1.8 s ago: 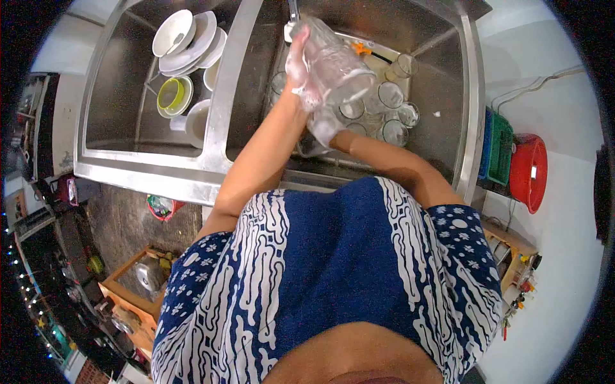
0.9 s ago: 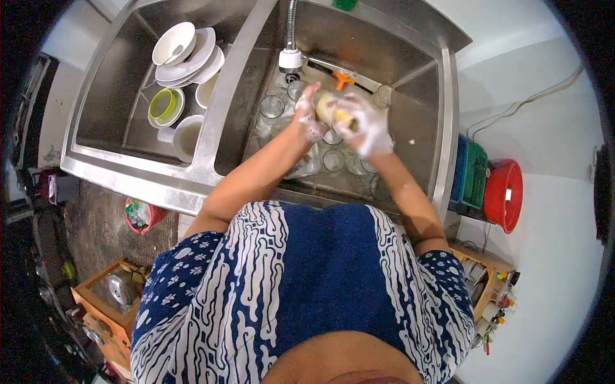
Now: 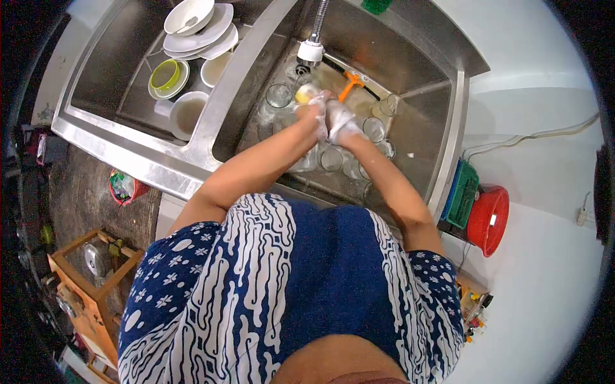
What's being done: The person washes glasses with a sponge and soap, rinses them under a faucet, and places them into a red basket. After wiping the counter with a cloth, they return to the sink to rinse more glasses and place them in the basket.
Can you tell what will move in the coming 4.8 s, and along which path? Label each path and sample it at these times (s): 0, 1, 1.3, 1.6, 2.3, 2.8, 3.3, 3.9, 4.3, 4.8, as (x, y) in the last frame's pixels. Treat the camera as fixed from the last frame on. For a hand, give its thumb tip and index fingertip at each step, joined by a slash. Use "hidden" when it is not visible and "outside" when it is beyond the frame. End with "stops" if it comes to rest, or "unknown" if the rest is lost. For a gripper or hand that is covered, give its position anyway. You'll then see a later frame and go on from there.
clear drinking glass: (316, 101) (318, 101) (325, 100) (339, 107) (357, 110) (362, 119) (363, 113) (372, 122) (370, 106) (368, 81)
yellow sponge: (306, 95) (310, 93) (322, 92) (396, 120) (393, 96) (395, 107) (383, 93) (385, 93) (389, 93) (394, 93)
left hand: (328, 88)/(326, 96) (330, 92)/(332, 98) (333, 88)/(341, 94) (331, 77)/(349, 89) (358, 94)/(366, 78) (361, 108)/(368, 105) (356, 107)/(365, 100) (376, 117)/(385, 109) (356, 95)/(356, 77) (352, 90)/(355, 64)
right hand: (318, 105)/(312, 107) (316, 107)/(309, 107) (350, 107)/(338, 101) (414, 121)/(401, 104) (382, 104)/(400, 91) (382, 100)/(400, 96) (378, 102)/(387, 89) (407, 111)/(391, 95) (376, 110)/(360, 98) (363, 107)/(390, 88)

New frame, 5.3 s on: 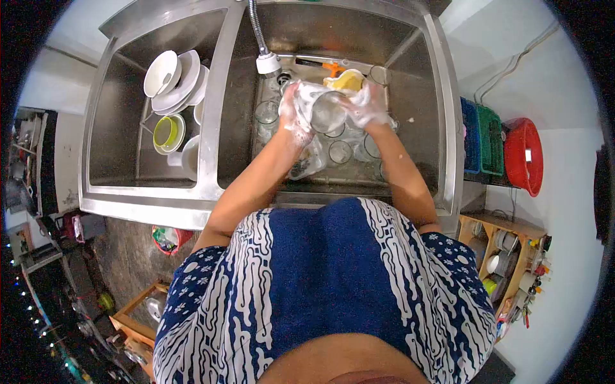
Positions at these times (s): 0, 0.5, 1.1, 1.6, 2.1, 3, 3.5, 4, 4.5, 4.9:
clear drinking glass: (322, 108) (302, 100) (293, 97) (299, 101) (353, 72) (348, 75) stops
clear drinking glass: (377, 78) (377, 78) (377, 78) (377, 78) (378, 78) (381, 79) (382, 84) (371, 59) (299, 94) (287, 92)
yellow sponge: (344, 82) (310, 108) (277, 92) (320, 110) (361, 62) (376, 91) (398, 82) (399, 70) (354, 85) (305, 107)
left hand: (299, 79)/(318, 80) (283, 79)/(306, 77) (293, 79)/(303, 82) (301, 87)/(313, 92) (287, 84)/(291, 82) (299, 91)/(301, 88) (301, 89)/(303, 88) (335, 89)/(320, 73) (263, 77)/(286, 72) (294, 75)/(308, 82)
right hand: (335, 93)/(349, 78) (310, 110)/(314, 93) (304, 85)/(291, 88) (323, 97)/(314, 94) (354, 64)/(358, 64) (372, 91)/(380, 90) (398, 62)/(395, 70) (396, 57)/(389, 58) (372, 73)/(374, 70) (318, 118)/(304, 102)

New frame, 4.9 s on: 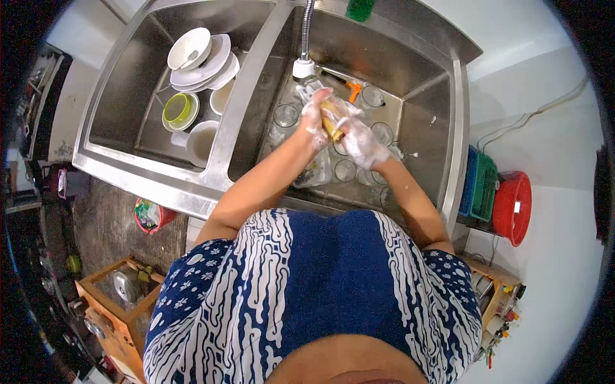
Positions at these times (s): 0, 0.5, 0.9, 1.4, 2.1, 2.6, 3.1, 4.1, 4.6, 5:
clear drinking glass: (319, 102) (322, 109) (321, 118) (329, 116) (361, 112) (366, 117) (372, 119) (341, 111) (321, 109) (315, 107)
yellow sponge: (331, 120) (316, 99) (313, 112) (365, 142) (391, 122) (396, 87) (397, 96) (353, 135) (307, 168) (307, 168)
left hand: (329, 87)/(340, 97) (338, 98)/(341, 103) (335, 106)/(342, 113) (337, 98)/(348, 109) (358, 127)/(350, 87) (351, 114)/(353, 102) (352, 110)/(362, 108) (323, 104)/(328, 98) (302, 97)/(303, 97) (298, 95)/(298, 95)
right hand: (340, 134)/(331, 116) (317, 112)/(310, 114) (319, 120)/(314, 126) (387, 132)/(370, 124) (375, 120)/(391, 107) (382, 87)/(389, 85) (416, 105)/(403, 93) (356, 138)/(351, 124) (320, 151)/(322, 148) (298, 151)/(301, 148)

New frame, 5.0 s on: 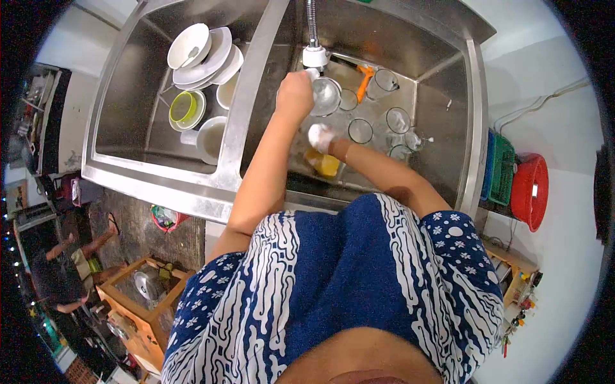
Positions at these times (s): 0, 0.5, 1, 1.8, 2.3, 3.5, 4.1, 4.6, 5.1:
clear drinking glass: (323, 96) (310, 105) (321, 115) (322, 121) (312, 121) (314, 115) (324, 99) (331, 96) (329, 101)
left hand: (304, 85)/(305, 84) (293, 92)/(294, 92) (304, 100)/(305, 101) (306, 107)/(308, 110) (299, 103)/(296, 108) (299, 99)/(299, 99) (320, 96)/(319, 98) (325, 74)/(335, 74) (309, 73)/(333, 77)
right hand: (311, 140)/(313, 137) (317, 130)/(319, 126) outside outside (312, 61)/(315, 58) (327, 69)/(322, 73) (328, 113)/(330, 87) (336, 71)/(344, 69) (316, 78)/(319, 63)

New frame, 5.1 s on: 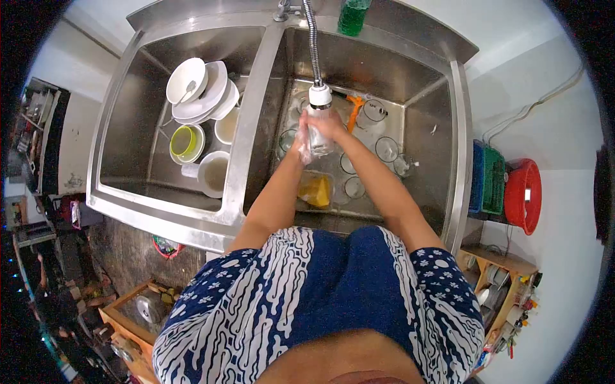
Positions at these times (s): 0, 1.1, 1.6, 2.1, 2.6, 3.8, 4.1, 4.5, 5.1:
clear drinking glass: (320, 134) (324, 131) (325, 139) (324, 134) (323, 135) (335, 135) (334, 133) (333, 131) (331, 143)
flexible faucet with white spray head: (320, 95) (320, 95) (320, 95) (320, 95) (300, 106) (330, 97) (326, 98) (334, 95) (328, 97)
left hand: (300, 109)/(323, 111) (318, 109)/(336, 124) (310, 114)/(335, 125) (314, 112)/(336, 128) (312, 106)/(331, 110) (345, 150)/(341, 126) (345, 148)/(339, 123) (341, 146)/(329, 123) (331, 123)/(342, 134)
right hand: (308, 113)/(309, 99) (331, 103)/(334, 103) (320, 124)/(324, 116) (338, 96)/(337, 104) (298, 99)/(304, 89) (326, 92)/(332, 80) stops

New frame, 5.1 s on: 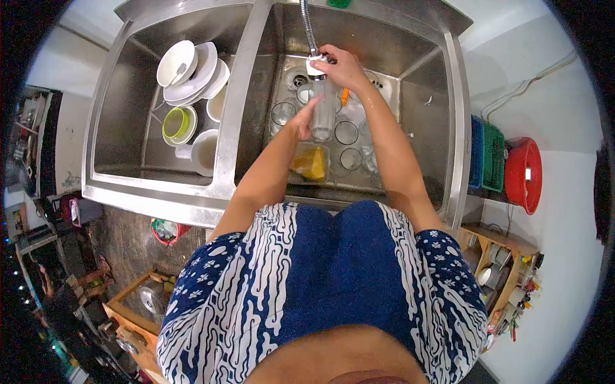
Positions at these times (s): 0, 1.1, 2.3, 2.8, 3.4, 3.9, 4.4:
clear drinking glass: (323, 113) (325, 106) (320, 109) (320, 108) (315, 101) (337, 103) (342, 112)
left hand: (322, 93)/(334, 104) (317, 99)/(332, 107) (305, 89)/(334, 107) (304, 87)/(330, 100) (297, 88)/(320, 90) (323, 101)/(330, 99) (323, 101)/(324, 101)
right hand: (315, 61)/(321, 49) (325, 86)/(326, 80) (317, 95)/(313, 90) (318, 101)/(316, 90) (317, 119)/(326, 98) (362, 101)/(359, 96) (366, 102)/(358, 109)

